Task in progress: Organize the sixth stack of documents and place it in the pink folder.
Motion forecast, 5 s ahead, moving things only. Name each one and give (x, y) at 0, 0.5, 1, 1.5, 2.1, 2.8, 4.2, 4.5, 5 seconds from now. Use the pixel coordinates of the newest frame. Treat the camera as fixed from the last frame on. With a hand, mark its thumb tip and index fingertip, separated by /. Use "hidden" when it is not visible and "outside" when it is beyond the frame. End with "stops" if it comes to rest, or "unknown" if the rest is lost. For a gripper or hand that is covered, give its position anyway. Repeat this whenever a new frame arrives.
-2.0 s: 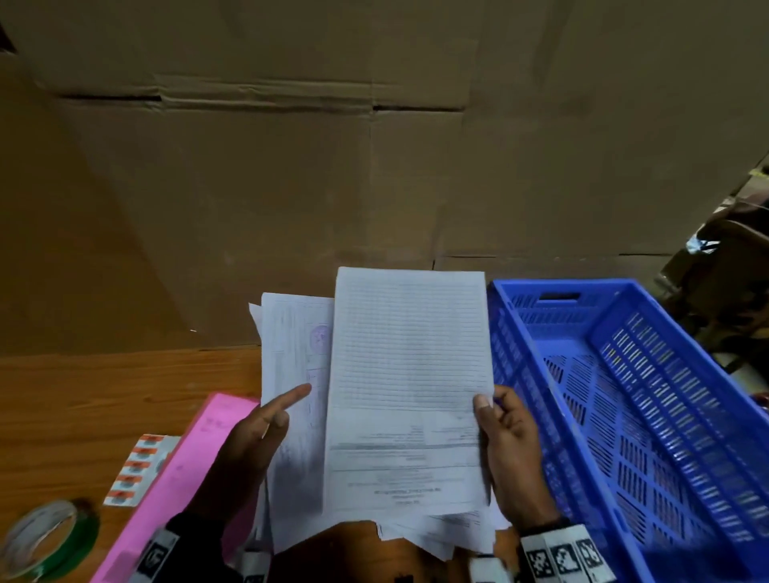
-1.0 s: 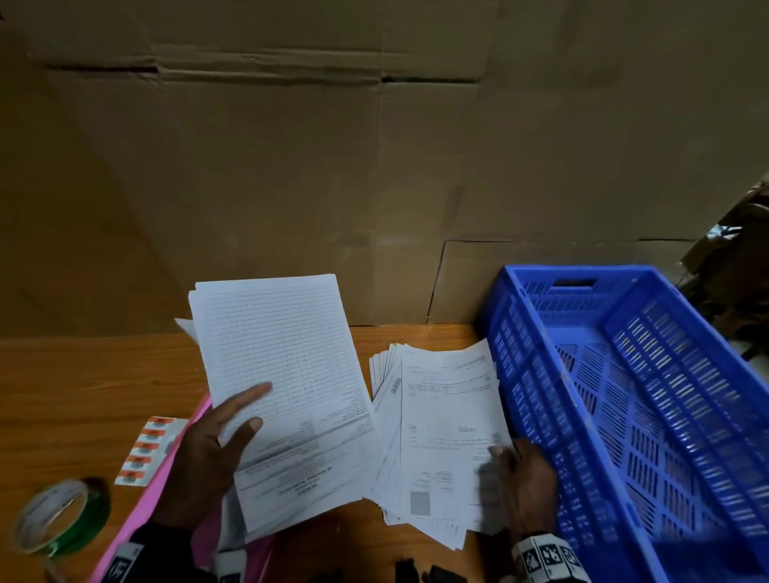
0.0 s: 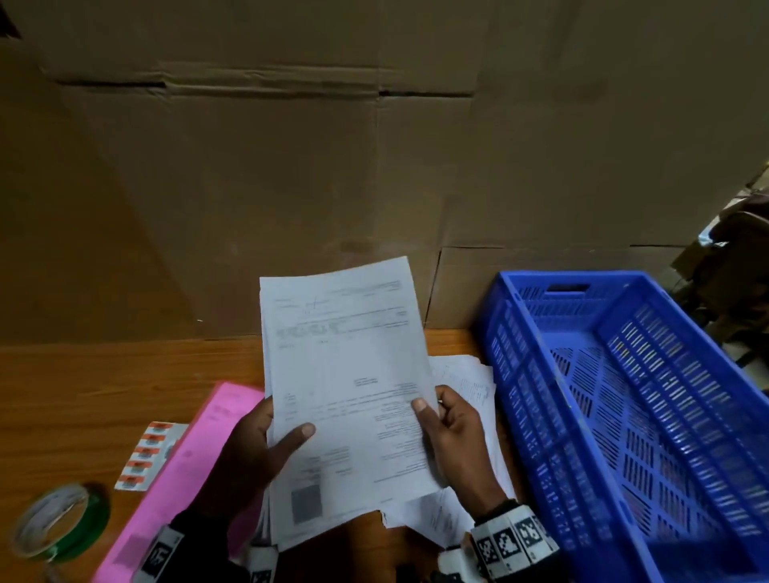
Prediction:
stack of printed documents: (346, 403) (268, 409) (298, 406) (299, 409) (315, 422) (282, 421) (282, 407) (286, 411) (294, 417)
invoice sheet with QR code: (348, 399) (272, 405) (301, 404) (299, 407) hidden hidden hidden hidden hidden
form sheet with barcode: (466, 415) (466, 415) (447, 438) (494, 322) (318, 417) (285, 418) hidden hidden hidden
sheet with dense table: hidden hidden hidden (437, 488) (437, 488) (444, 429) (283, 398) (288, 402) (297, 409)
sheet with centered QR code: hidden hidden hidden hidden hidden hidden (431, 435) (430, 439) (449, 429)
left hand: (316, 420)/(312, 398) (246, 427)/(235, 389) (259, 423)/(224, 354) (273, 422)/(282, 381) (277, 422)/(281, 406) (250, 428)/(210, 363) (241, 410)/(235, 365) (247, 410)/(238, 370) (258, 417)/(267, 377)
right hand: (417, 398)/(413, 405) (473, 460)/(494, 444) (498, 439)/(503, 444) (546, 357)/(554, 347) (410, 420)/(426, 422) (483, 427)/(491, 430) (451, 463)/(497, 434) (479, 449)/(486, 451) (501, 425)/(501, 430)

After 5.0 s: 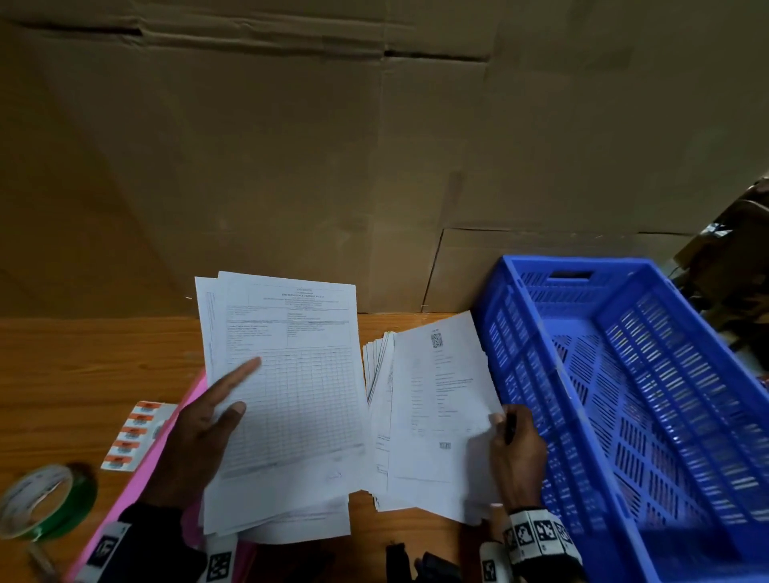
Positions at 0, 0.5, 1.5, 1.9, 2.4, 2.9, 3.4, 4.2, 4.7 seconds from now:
stack of printed documents: (286, 403) (294, 403) (330, 403) (325, 397) (313, 394) (334, 403) (332, 397) (319, 394) (307, 403)
sheet with centered QR code: (445, 415) (421, 377) (336, 401) (329, 395) (317, 394) hidden hidden hidden hidden
invoice sheet with QR code: hidden hidden (455, 428) (466, 397) (499, 312) (348, 397) (339, 397) (321, 391) (310, 399)
invoice sheet with QR code: hidden hidden hidden hidden hidden (448, 412) (448, 412) (445, 412) (457, 333)
left hand: (248, 402)/(257, 360) (275, 398)/(292, 368) (286, 391)/(263, 341) (276, 391)/(270, 337) (278, 384)/(297, 355) (286, 380)/(304, 379) (288, 391)/(295, 365) (273, 382)/(267, 328) (284, 380)/(305, 357)
right hand: (498, 413)/(498, 417) (486, 384)/(487, 381) (478, 443)/(487, 439) (504, 417)/(509, 419) (525, 363)/(519, 350) (411, 392)/(409, 382) (438, 402)/(440, 408) (501, 417)/(505, 414) (525, 366)/(524, 381)

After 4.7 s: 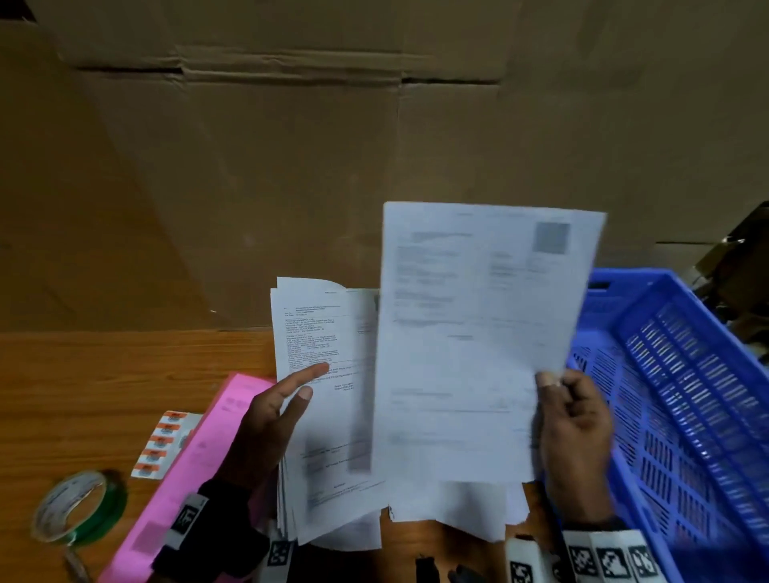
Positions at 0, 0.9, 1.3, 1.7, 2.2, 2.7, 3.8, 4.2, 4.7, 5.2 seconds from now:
stack of printed documents: (330, 412) (340, 408) (344, 409) (336, 407) (361, 410) (331, 413) (368, 414) (344, 414) (344, 405) (336, 410)
invoice sheet with QR code: (478, 343) (338, 404) (344, 400) (338, 399) hidden hidden hidden hidden hidden hidden
sheet with small table: hidden (465, 436) (467, 433) (504, 329) (367, 410) (336, 411) hidden hidden hidden hidden
form sheet with barcode: hidden hidden hidden (448, 483) (448, 483) (458, 440) (377, 411) (348, 410) (350, 404) (341, 410)
invoice sheet with QR code: hidden hidden hidden hidden hidden hidden (470, 431) (470, 431) (460, 432) (512, 347)
left hand: (308, 390)/(328, 367) (290, 401)/(306, 359) (306, 397)/(320, 374) (307, 391)/(327, 373) (323, 403)/(322, 380) (295, 405)/(261, 341) (322, 399)/(329, 386) (301, 405)/(305, 378) (307, 398)/(270, 335) (303, 393)/(319, 370)
right hand: (544, 376)/(544, 391) (487, 461)/(507, 441) (519, 432)/(523, 431) (569, 361)/(565, 354) (441, 409)/(441, 418) (493, 458)/(505, 445) (446, 407)/(441, 410) (469, 450)/(499, 434) (500, 444)/(508, 440) (569, 377)/(565, 372)

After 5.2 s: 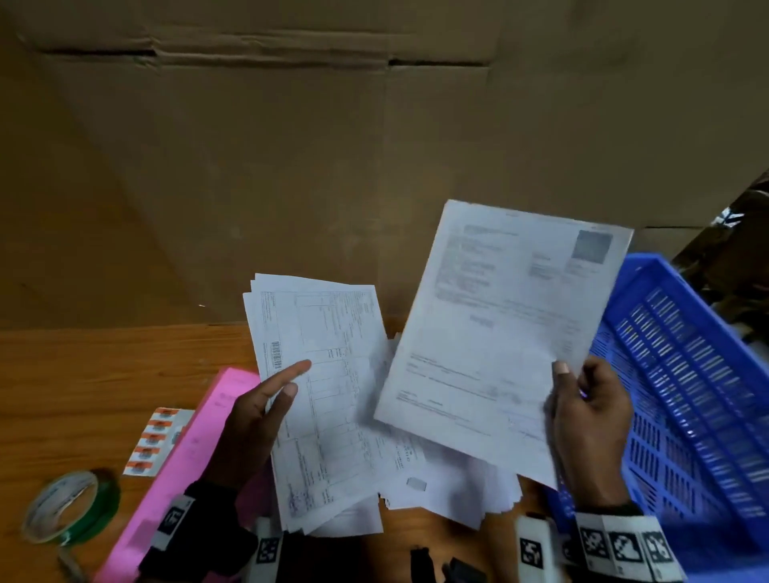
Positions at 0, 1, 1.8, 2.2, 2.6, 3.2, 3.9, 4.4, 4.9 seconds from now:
stack of printed documents: (329, 403) (368, 499) (409, 464) (399, 452) (403, 528) (392, 536) outside (391, 581) (391, 532)
invoice sheet with QR code: (505, 340) outside hidden hidden hidden hidden hidden hidden hidden
left hand: (294, 386)/(310, 363) (297, 503)/(315, 446) (338, 513)/(320, 458) (335, 495)/(332, 486) (341, 549)/(324, 504) (357, 556)/(333, 541) outside/(337, 521) (348, 578)/(329, 528) outside/(333, 536)
right hand: (561, 363)/(557, 358) (407, 524)/(384, 527) (482, 520)/(505, 463) (452, 524)/(462, 506) (435, 557)/(451, 534) (429, 565)/(442, 532) outside/(470, 543) (449, 570)/(458, 526) outside/(432, 526)

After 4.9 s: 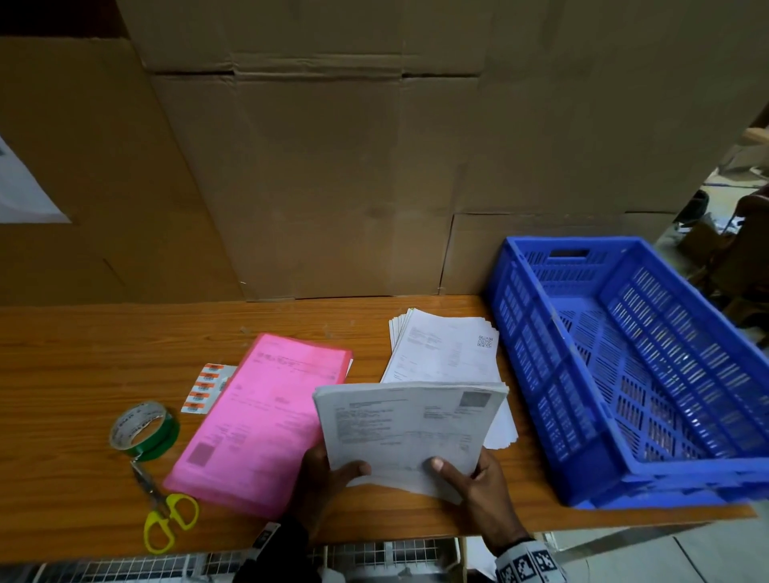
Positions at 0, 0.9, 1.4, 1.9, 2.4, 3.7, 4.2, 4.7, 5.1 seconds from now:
stack of printed documents: (406, 435) (415, 438) (409, 430) (408, 435) (413, 441) (411, 427) (408, 451) (347, 415) (354, 417)
pink plastic folder: (262, 423) (262, 423) (262, 423) (262, 423) (262, 423) (262, 423) (254, 412) (249, 405) (249, 406)
left hand: (376, 471)/(360, 442) (375, 436)/(357, 395) (373, 408)/(370, 389) (367, 428)/(351, 399) (372, 421)/(356, 401) (331, 440)/(313, 415) (274, 433)/(278, 402) (277, 454)/(299, 436) (277, 470)/(296, 434)
right hand: (431, 464)/(439, 439) (458, 432)/(473, 408) (460, 421)/(467, 394) (461, 437)/(465, 410) (465, 435)/(472, 404) (451, 444)/(444, 430) (448, 460)/(433, 453) (385, 419)/(379, 411) (392, 421)/(388, 412)

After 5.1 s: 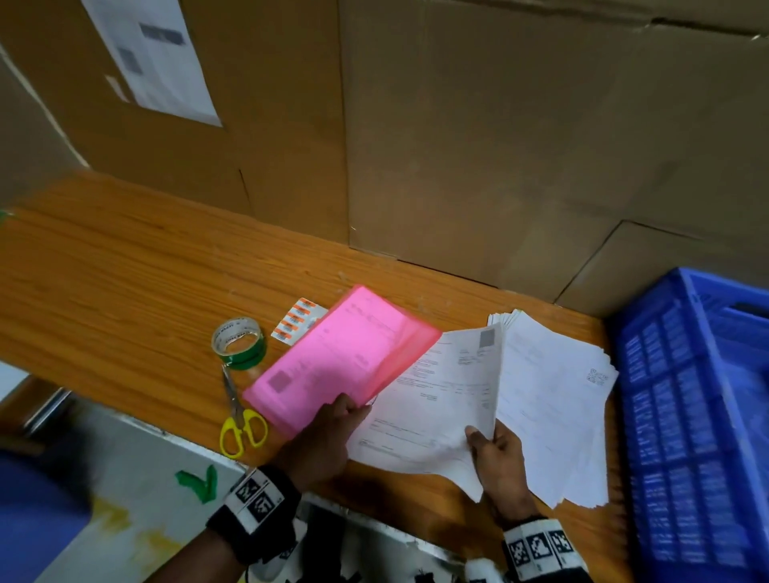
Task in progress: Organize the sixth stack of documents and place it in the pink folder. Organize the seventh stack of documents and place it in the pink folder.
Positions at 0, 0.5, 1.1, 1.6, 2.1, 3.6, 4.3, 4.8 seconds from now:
stack of printed documents: (430, 406) (414, 407) (398, 390) (396, 375) (394, 377) hidden hidden hidden
pink plastic folder: (340, 364) (343, 363) (341, 350) (347, 345) (346, 348) (360, 352) stops
sheet with QR code and barcode: (547, 403) (547, 403) (547, 403) (547, 403) (547, 403) (538, 393) (574, 380) (511, 332)
left hand: (344, 430)/(369, 402) (364, 429)/(385, 400) (360, 411)/(394, 378) (365, 405)/(396, 370) (368, 407)/(400, 372) (481, 372)/(493, 369) (517, 362)/(509, 320) (471, 340)/(481, 301)
right hand: (470, 428)/(467, 416) (425, 419)/(423, 410) (400, 398)/(405, 379) (389, 392)/(386, 369) (386, 400)/(379, 396) (560, 431)/(589, 446) (608, 426)/(611, 426) (565, 435)/(601, 440)

